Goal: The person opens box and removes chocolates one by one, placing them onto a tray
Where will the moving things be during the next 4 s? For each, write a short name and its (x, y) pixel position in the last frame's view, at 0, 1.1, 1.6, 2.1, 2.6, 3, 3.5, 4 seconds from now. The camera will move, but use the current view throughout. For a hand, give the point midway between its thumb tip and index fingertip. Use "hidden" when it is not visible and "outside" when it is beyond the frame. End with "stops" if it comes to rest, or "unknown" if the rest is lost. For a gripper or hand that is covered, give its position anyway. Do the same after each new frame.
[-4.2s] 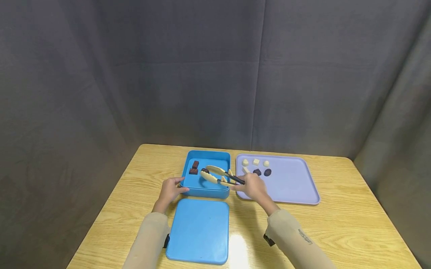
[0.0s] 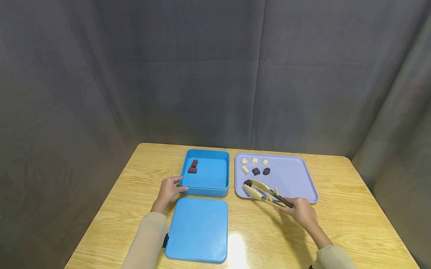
cream and black tongs: (267, 194) (268, 187) (262, 184) (252, 183) (244, 180) (237, 179) (229, 177) (224, 177)
right hand: (277, 200) (278, 193) (271, 189) (262, 187) (254, 185) (246, 183) (239, 184) (234, 183)

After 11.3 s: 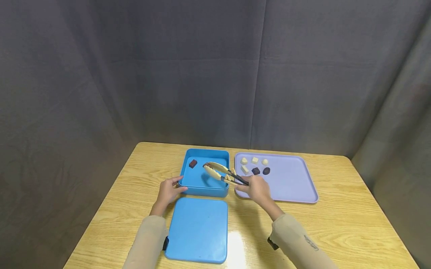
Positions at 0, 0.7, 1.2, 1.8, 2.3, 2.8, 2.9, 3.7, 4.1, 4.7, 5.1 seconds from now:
cream and black tongs: (226, 175) (242, 176) (258, 180) (272, 185) (278, 190) (281, 195) (281, 195) (280, 196) (283, 192) (276, 188) (269, 183)
brown rectangular chocolate: (206, 164) (220, 163) (234, 164) (250, 169) (257, 175) (260, 181) stops
right hand: (237, 180) (252, 183) (267, 186) (281, 192) (287, 198) (289, 201) (289, 201) (289, 203) (291, 199) (285, 193) (277, 189)

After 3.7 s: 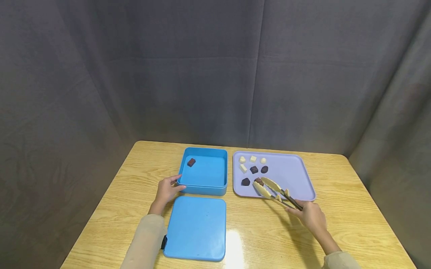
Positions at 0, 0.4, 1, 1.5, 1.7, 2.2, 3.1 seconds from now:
cream and black tongs: (278, 194) (281, 191) (274, 187) (267, 182) (261, 179) (246, 175) (226, 173)
right hand: (287, 201) (289, 198) (283, 192) (275, 187) (271, 185) (253, 180) (235, 178)

